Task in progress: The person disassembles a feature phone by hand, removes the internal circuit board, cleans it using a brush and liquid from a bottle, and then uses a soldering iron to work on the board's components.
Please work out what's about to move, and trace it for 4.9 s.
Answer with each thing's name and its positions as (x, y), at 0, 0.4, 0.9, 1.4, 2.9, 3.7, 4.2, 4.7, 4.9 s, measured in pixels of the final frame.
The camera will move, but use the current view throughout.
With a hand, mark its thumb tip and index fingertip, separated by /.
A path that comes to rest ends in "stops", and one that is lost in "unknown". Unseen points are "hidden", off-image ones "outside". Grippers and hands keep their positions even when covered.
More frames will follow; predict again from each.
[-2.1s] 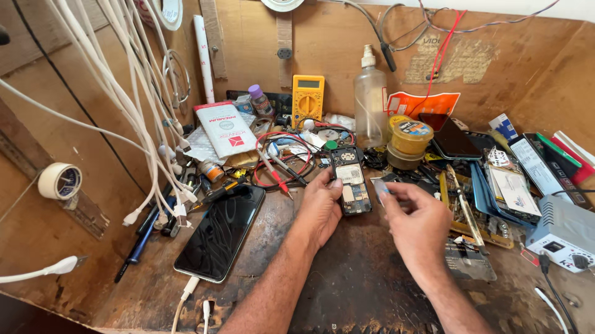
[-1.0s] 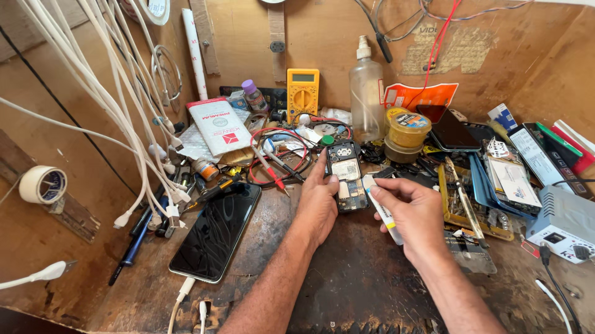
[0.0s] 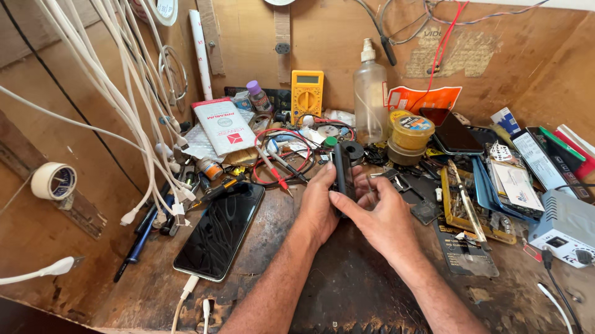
feature phone circuit board with screen: (338, 178) (344, 184) (346, 187) (347, 187) (357, 193) (354, 190) (353, 191) (359, 197) (358, 194)
phone front housing with keypad: (346, 178) (371, 183) (387, 186) (409, 188) hidden (412, 182) stops
flat metal pry tool with white label: (374, 191) (398, 193) (422, 198) (440, 191) hidden hidden hidden hidden hidden
left hand: (330, 164)/(348, 162) (329, 165)/(346, 162) (332, 164)/(352, 163) (331, 164)/(349, 160) (349, 169)/(368, 162) (343, 166)/(361, 163) (342, 166)/(360, 162) (348, 171)/(368, 164) (346, 165)/(371, 167)
right hand: (338, 197)/(355, 186) (382, 190)/(382, 190) (402, 197)/(399, 196) (419, 195)/(431, 187) (354, 201)/(368, 161) (362, 221)/(364, 211) (358, 229)/(359, 214) (368, 179)/(397, 146) (380, 174)/(399, 157)

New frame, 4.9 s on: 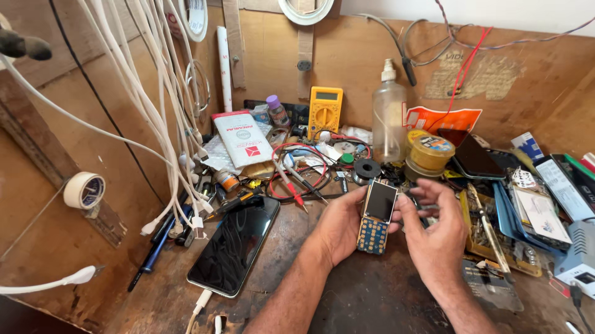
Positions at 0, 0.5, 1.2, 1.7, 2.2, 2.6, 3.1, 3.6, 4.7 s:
feature phone circuit board with screen: (377, 217) (379, 201) (377, 217) (382, 217) (384, 210) (382, 205) (381, 208) (377, 204) (369, 214)
small white-labelled shield plate: hidden hidden (380, 208) (388, 200) (383, 201) (381, 200) (377, 204) (439, 202) (435, 207)
left hand: (365, 187)/(391, 190) (357, 182)/(379, 175) (367, 198)/(366, 183) (377, 198)/(385, 189) (381, 212)/(379, 183) (381, 209)/(379, 180) (375, 213)/(376, 180) (370, 193)/(376, 190) (357, 210)/(353, 190)
right hand: (401, 199)/(421, 182) (376, 219)/(382, 199) (380, 222)/(387, 194) (394, 210)/(395, 199) (391, 218)/(388, 202) (388, 207)/(396, 196) (387, 208)/(397, 193) (447, 203)/(449, 194) (385, 239)/(407, 201)

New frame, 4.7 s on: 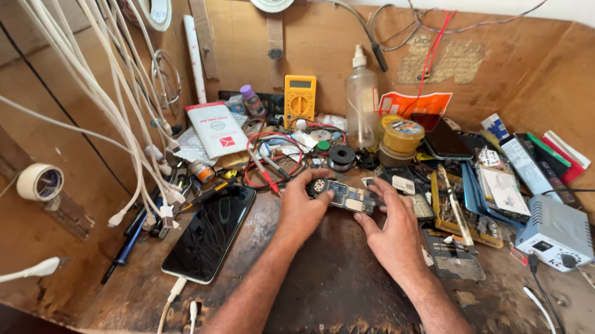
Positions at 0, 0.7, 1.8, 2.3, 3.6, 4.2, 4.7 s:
feature phone circuit board with screen: (342, 195) (339, 189) (336, 185) (333, 185) (344, 198) (347, 201) (345, 204)
left hand: (331, 192)/(327, 172) (332, 184)/(323, 164) (338, 190)/(329, 164) (340, 190)/(326, 164) (341, 209)/(328, 183) (342, 214)/(333, 190) (337, 213)/(332, 187)
right hand: (358, 218)/(378, 180) (357, 213)/(361, 190) (344, 199)/(352, 198) (353, 190)/(358, 188) (402, 231)/(408, 223) (452, 216)/(466, 206) (416, 200)/(422, 192)

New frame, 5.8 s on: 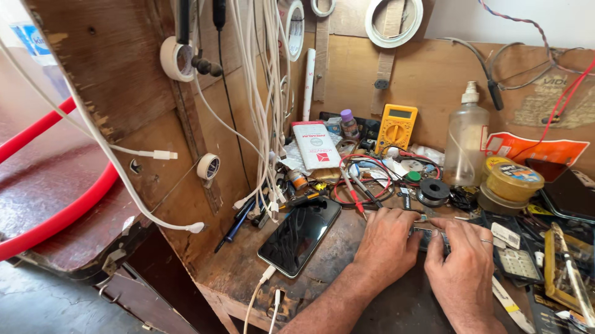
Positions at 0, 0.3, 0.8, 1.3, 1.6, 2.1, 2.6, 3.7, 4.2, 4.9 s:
worn white cleaning toothbrush: (574, 274) (574, 274) (574, 274) (574, 274) (574, 274) (574, 274) (574, 274) (579, 220) (537, 213) (527, 211)
clear plastic bottle: (466, 146) (466, 146) (466, 146) (466, 146) (466, 146) (466, 146) (466, 146) (466, 146) (466, 146) (477, 141)
white bottle nozzle cap: (470, 93) (470, 93) (470, 93) (470, 93) (470, 93) (470, 93) (470, 93) (470, 93) (470, 93) (482, 96)
left hand: (417, 237)/(418, 217) (421, 250)/(424, 219) (422, 247)/(424, 218) (429, 245)/(428, 215) (430, 247)/(432, 215) (428, 230)/(427, 208) (428, 230)/(430, 215) (413, 214)/(417, 199) (461, 174)/(453, 153) (505, 141)/(458, 123)
right hand: (436, 234)/(436, 221) (442, 234)/(441, 224) (444, 234)/(445, 225) (447, 233)/(450, 225) (452, 236)/(456, 226) (453, 237)/(457, 228) (450, 240)/(452, 231) (576, 246)/(592, 237) (511, 230)/(548, 215) (503, 230)/(535, 219)

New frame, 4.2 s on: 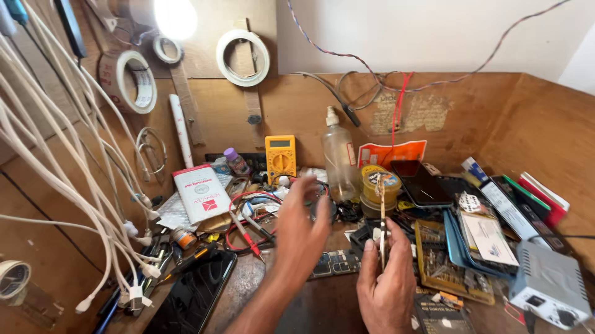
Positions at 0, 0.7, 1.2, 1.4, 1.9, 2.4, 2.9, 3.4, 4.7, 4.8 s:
worn white cleaning toothbrush: (383, 223) (380, 221) (415, 220) (424, 225) (401, 226) (287, 159) (294, 159) (348, 192) (376, 200) (376, 212)
clear plastic bottle: (340, 162) (346, 157) (313, 156) (277, 191) (290, 211) (297, 214) (299, 219) (292, 229) stops
white bottle nozzle cap: (332, 116) (339, 117) (306, 96) (274, 146) (301, 179) (314, 179) (319, 182) (349, 215) (352, 224) (350, 225)
left hand: (322, 200)/(312, 182) (363, 154)/(326, 145) (341, 158)/(297, 134) (308, 208)/(261, 173) (306, 226)/(266, 188) (310, 231)/(273, 191) (312, 236)/(278, 193) (314, 259)/(305, 206) (309, 258)/(303, 208) (314, 256)/(306, 208)
right hand: (371, 243)/(393, 222) (370, 243)/(389, 225) (400, 243)/(414, 229) (404, 242)/(412, 235) (382, 241)/(390, 236) (278, 197)/(315, 191) (290, 204)/(313, 190) (334, 217)/(342, 222) (344, 229)/(348, 214) (346, 213)/(349, 227)

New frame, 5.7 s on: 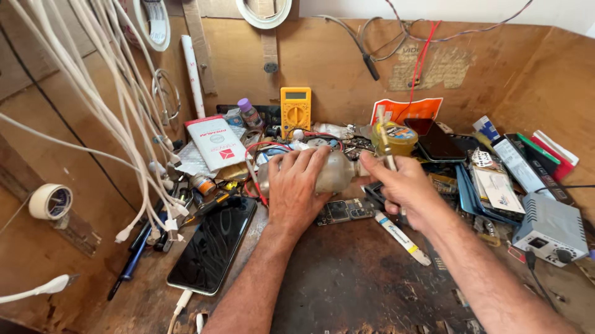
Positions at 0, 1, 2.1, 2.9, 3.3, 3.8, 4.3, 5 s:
worn white cleaning toothbrush: (390, 158) (440, 153) (401, 180) (401, 173) (397, 171) (411, 159) (408, 157) (426, 148)
clear plastic bottle: (307, 173) (307, 171) (300, 168) (311, 148) (311, 150) (312, 151) (309, 147) (318, 129)
white bottle nozzle cap: (366, 168) (426, 173) hidden hidden hidden (420, 184) stops
left hand: (327, 193)/(326, 147) (324, 193)/(323, 147) (324, 189)/(316, 142) (313, 166)/(341, 132) (313, 169)/(342, 134) (321, 171)/(336, 127) (324, 169)/(323, 121) (347, 138)/(311, 106)
right hand: (365, 157)/(365, 174) (409, 179)/(421, 178) (413, 190)/(409, 176) (401, 180)/(400, 170) (404, 181)/(397, 168) (418, 163)/(412, 154) (424, 160)/(414, 162) (423, 176)/(425, 178)

